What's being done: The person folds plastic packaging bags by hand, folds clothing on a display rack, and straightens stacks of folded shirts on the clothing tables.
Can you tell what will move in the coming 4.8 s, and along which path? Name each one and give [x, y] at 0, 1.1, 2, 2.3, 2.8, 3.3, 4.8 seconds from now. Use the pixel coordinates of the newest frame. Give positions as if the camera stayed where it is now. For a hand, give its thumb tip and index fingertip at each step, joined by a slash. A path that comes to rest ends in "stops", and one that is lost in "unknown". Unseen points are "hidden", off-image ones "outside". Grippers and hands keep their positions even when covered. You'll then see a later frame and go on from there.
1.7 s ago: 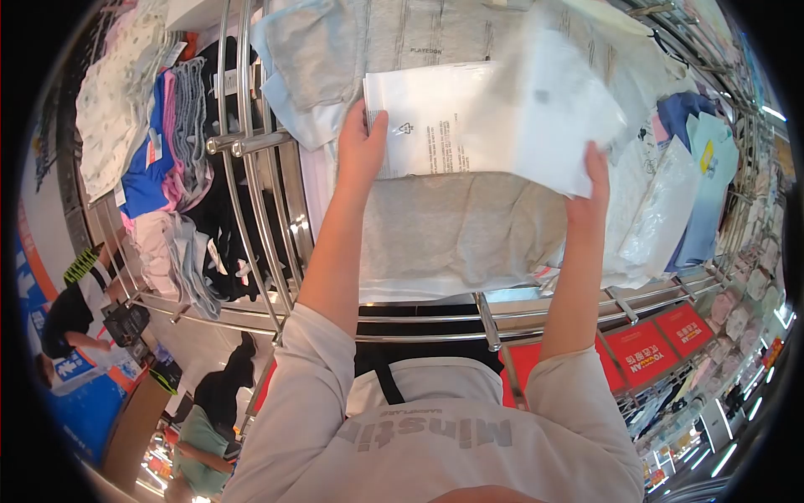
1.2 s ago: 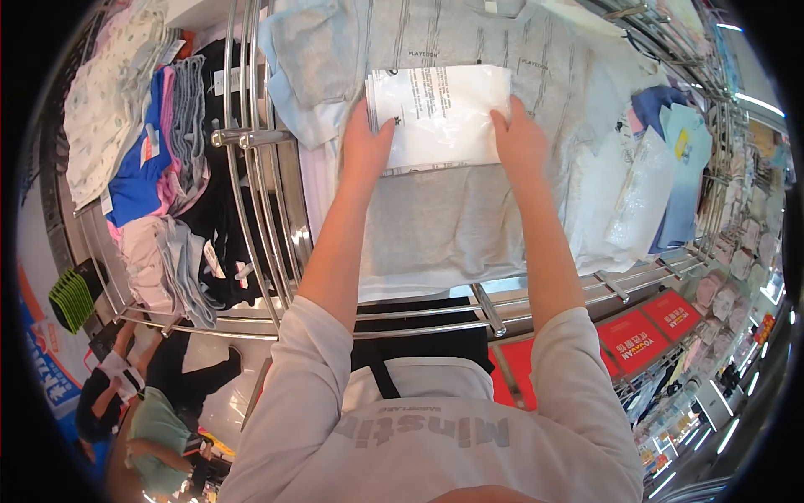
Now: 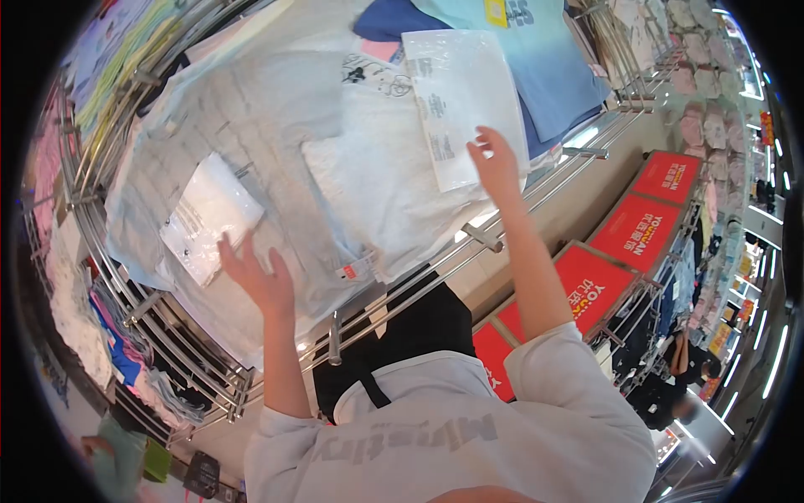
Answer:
white plastic packaging bag: [462, 107] [420, 131] [429, 89] [460, 163] [411, 143] [408, 143] [384, 173]
left hand: [272, 248]/[249, 229] [381, 140]/[373, 136] [359, 126]/[366, 118] [339, 147]/[357, 137] [361, 135]/[351, 136] [360, 145]/[355, 145] [362, 221]/[350, 227]
right hand: [469, 147]/[478, 129] [458, 121]/[455, 122] [496, 99]/[492, 89] [506, 106]/[501, 101] [465, 117]/[461, 117] [463, 114]/[462, 117] [428, 174]/[432, 172]

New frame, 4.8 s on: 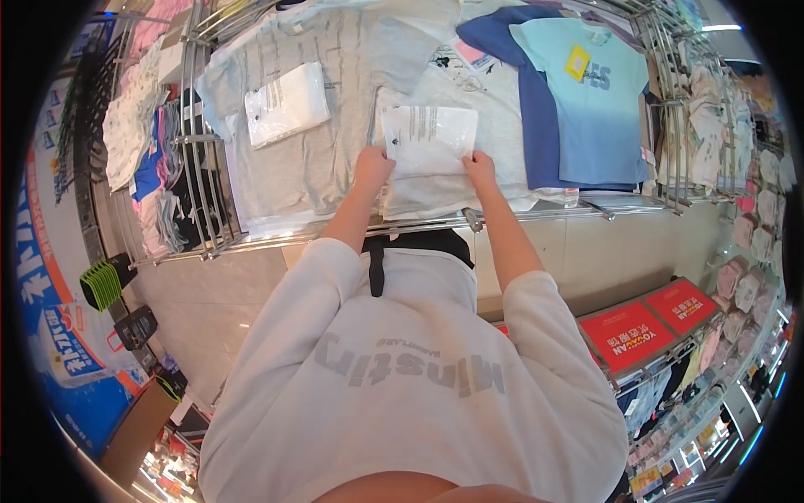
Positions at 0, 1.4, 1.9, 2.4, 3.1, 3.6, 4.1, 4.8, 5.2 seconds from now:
white plastic packaging bag: [428, 140] [428, 146] [308, 201] [294, 216] [230, 243] [183, 267] [191, 285] [214, 290] [259, 319]
left hand: [394, 161]/[383, 162] [390, 167]/[387, 161] [327, 229]/[327, 228] [282, 261]/[285, 256] [202, 263]/[208, 248] [169, 246]/[168, 230] [139, 258]/[144, 258] [166, 242]/[174, 246] [191, 266]/[200, 268]
right hand: [461, 158]/[465, 159] [462, 157]/[475, 149] [337, 190]/[335, 184] [351, 184]/[345, 182] [246, 211]/[248, 205] [163, 248]/[172, 240] [201, 248]/[210, 241] [229, 294]/[197, 245] [257, 285]/[235, 281]

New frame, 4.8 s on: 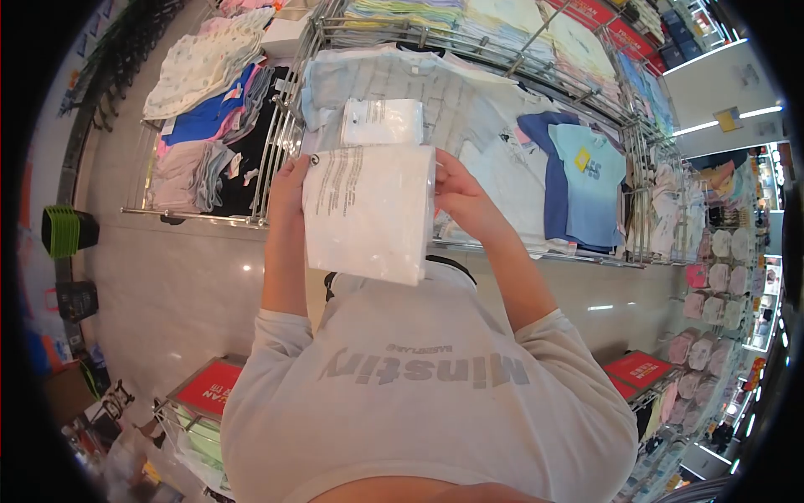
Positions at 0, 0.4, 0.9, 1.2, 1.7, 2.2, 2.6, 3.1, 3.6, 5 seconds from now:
white plastic packaging bag: [369, 213] [410, 253] [448, 271] [439, 279] [429, 289] [435, 282] [439, 267] [419, 236] [378, 200] [372, 142]
left hand: [305, 152]/[311, 162] [337, 184]/[342, 192] [367, 227]/[368, 233] [373, 238]/[374, 245] [352, 236]/[359, 242] [360, 249]/[366, 247] [386, 262]/[386, 253] [371, 227]/[371, 218] [318, 181]/[325, 184] [343, 140]/[341, 141]
right hand: [432, 203]/[419, 152] [467, 203]/[450, 192] [498, 212]/[476, 214] [488, 230]/[475, 238] [484, 233]/[474, 245] [483, 232]/[470, 247] [485, 225]/[483, 241] [464, 238]/[453, 239] [424, 194]/[420, 199] [405, 147]/[403, 156]

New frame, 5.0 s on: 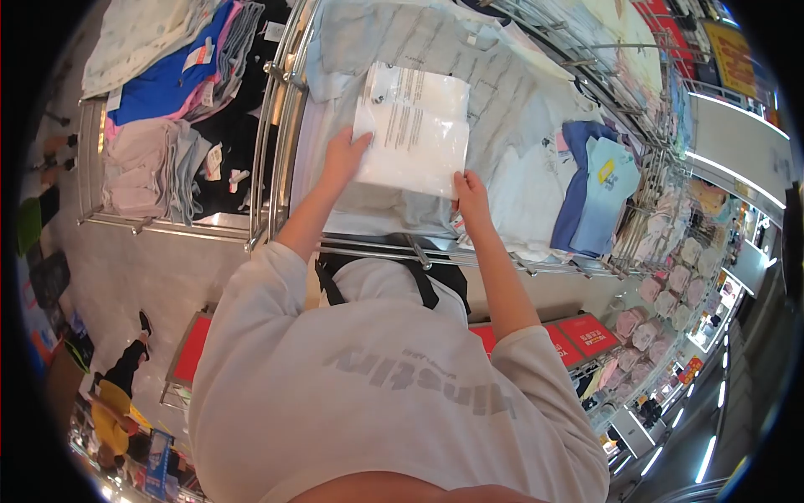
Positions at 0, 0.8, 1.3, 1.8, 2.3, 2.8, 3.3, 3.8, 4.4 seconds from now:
stack of folded white plastic bags: [418, 88] [418, 101] [413, 107] [414, 109] [405, 126] [393, 152] [414, 202] [386, 225] [359, 224]
white plastic packaging bag: [411, 148] [419, 107] [415, 103] [417, 105] hidden hidden hidden hidden hidden
left hand: [369, 136]/[363, 131] [386, 87]/[371, 73] [384, 91]/[376, 71] [389, 90]/[366, 66] [385, 103]/[383, 98] [356, 151]/[359, 139] [350, 196]/[359, 188] [351, 245]/[364, 237] [320, 189]/[337, 165]
right hand: [455, 172]/[449, 179] [461, 92]/[476, 84] [451, 79]/[452, 76] [448, 84]/[477, 83] [441, 110]/[437, 109] [438, 165]/[437, 150] [457, 230]/[465, 200] [368, 252]/[384, 195] [384, 245]/[380, 218]

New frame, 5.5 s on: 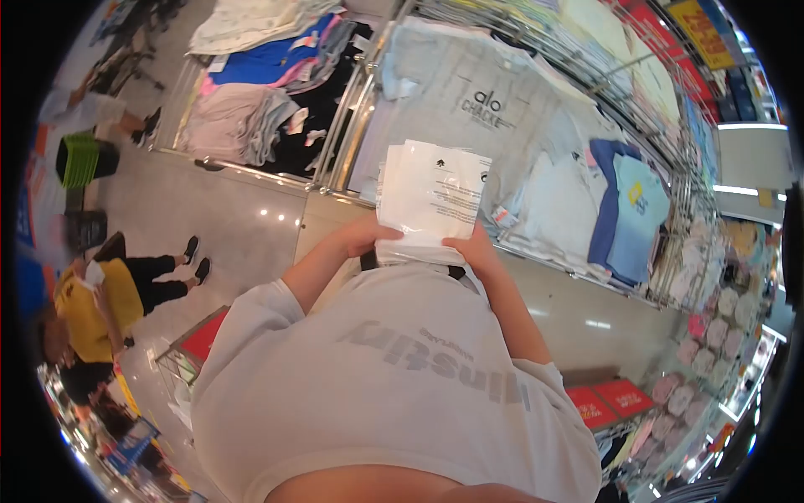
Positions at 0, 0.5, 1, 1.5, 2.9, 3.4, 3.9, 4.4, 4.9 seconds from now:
stack of folded white plastic bags: [431, 201] [395, 226] [336, 151] [253, 94] [255, 118] [255, 118] [255, 118] [255, 118] hidden
left hand: [401, 236]/[412, 212] [379, 280]/[384, 258] [309, 193]/[324, 172] [234, 120]/[247, 121] [365, 245]/[383, 238] [449, 251]/[463, 223] [557, 290]/[576, 278] [595, 298]/[603, 277] [604, 304]/[609, 284]
right hand: [444, 241]/[451, 215] [418, 255]/[425, 230] [355, 176]/[368, 156] [268, 109]/[273, 101] [424, 266]/[430, 259] [447, 370]/[444, 370] [627, 363]/[632, 352] [706, 406]/[710, 402] [705, 394]/[708, 389]

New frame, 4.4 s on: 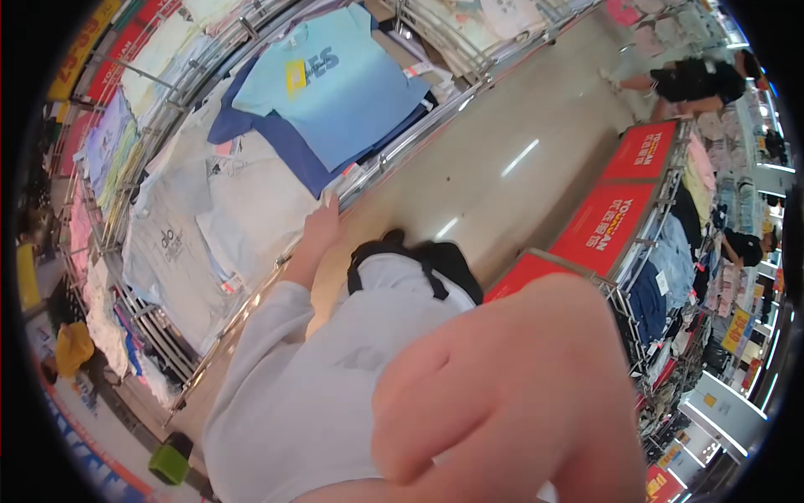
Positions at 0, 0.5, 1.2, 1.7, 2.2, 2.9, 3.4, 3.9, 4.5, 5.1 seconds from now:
left hand: [346, 225]/[331, 196] [368, 210]/[345, 191] [379, 138]/[366, 126] [435, 102]/[435, 88] [502, 81]/[495, 55] [535, 64]/[525, 44] [563, 36]/[555, 16] [570, 30]/[561, 23] [572, 31]/[560, 17] [563, 34]/[552, 20]
right hand: [459, 464]/[420, 474] [656, 169]/[639, 151] [466, 61]/[482, 63] [483, 74]/[477, 54] [511, 72]/[499, 49] [548, 51]/[537, 37] [574, 27]/[566, 17] [573, 25]/[568, 23] [570, 17]/[568, 17] [562, 19]/[560, 20]

